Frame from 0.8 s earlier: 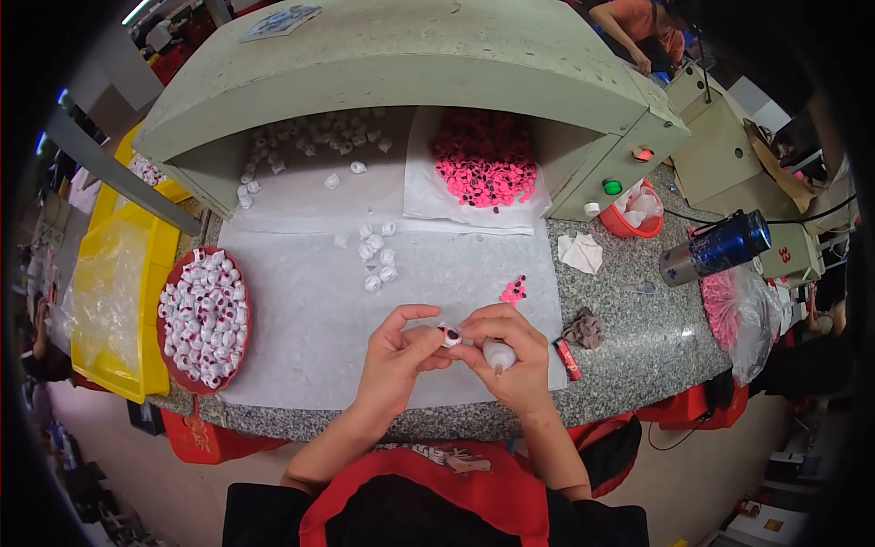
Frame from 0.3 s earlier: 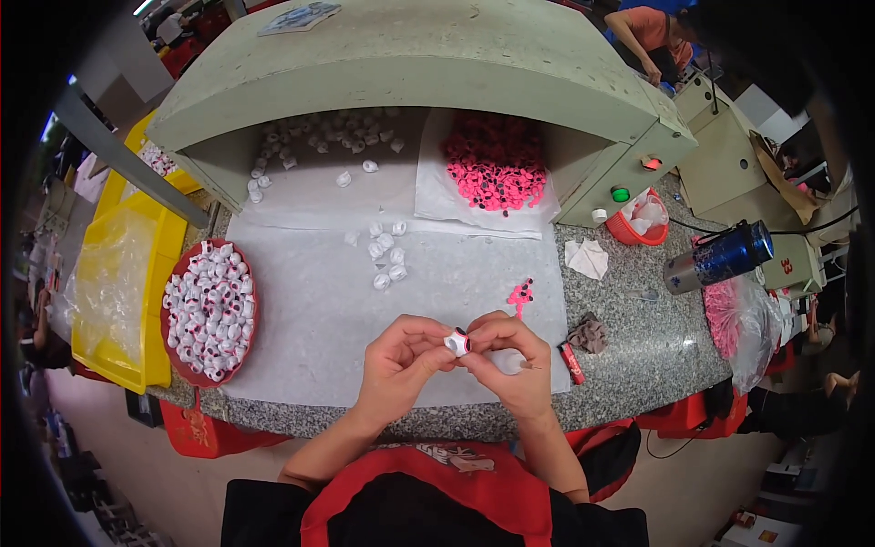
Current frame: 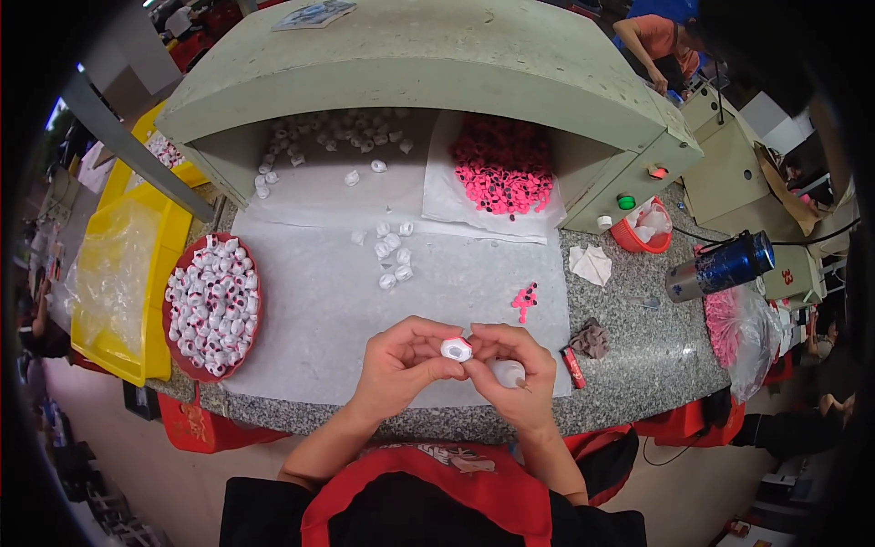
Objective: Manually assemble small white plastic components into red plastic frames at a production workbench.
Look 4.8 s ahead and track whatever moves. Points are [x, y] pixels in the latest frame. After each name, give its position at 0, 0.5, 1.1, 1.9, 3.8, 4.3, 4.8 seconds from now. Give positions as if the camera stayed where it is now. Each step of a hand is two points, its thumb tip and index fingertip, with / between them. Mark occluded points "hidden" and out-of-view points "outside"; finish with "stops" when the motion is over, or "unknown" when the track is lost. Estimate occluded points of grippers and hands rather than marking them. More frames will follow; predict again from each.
small white plastic toy head with pink and black eyes: [457, 350] [476, 353] [497, 364] [489, 366] [439, 309] [446, 321] [456, 327]
translucent glue bottle with needle tip: [507, 373] [556, 366] [553, 385] [537, 385] [534, 340] [559, 387] [526, 403]
left hand: [454, 360]/[454, 328] [471, 364]/[469, 341] [488, 368]/[491, 351] [481, 377]/[493, 351] [421, 310]/[440, 288] [445, 341]/[440, 293] [447, 343]/[445, 305]
right hand: [467, 362]/[471, 335] [527, 352]/[536, 331] [512, 383]/[517, 355] [497, 377]/[504, 360] [521, 345]/[538, 315] [548, 398]/[565, 362] [501, 398]/[528, 374]

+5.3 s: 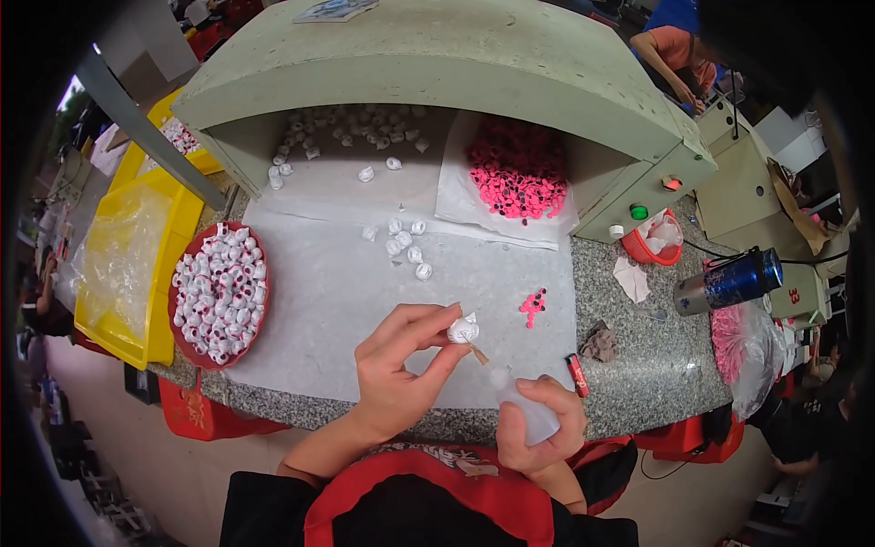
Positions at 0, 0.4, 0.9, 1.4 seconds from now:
right hand: [504, 399]/[531, 378] [505, 399]/[530, 380] [510, 400]/[531, 381] [522, 406]/[534, 387]

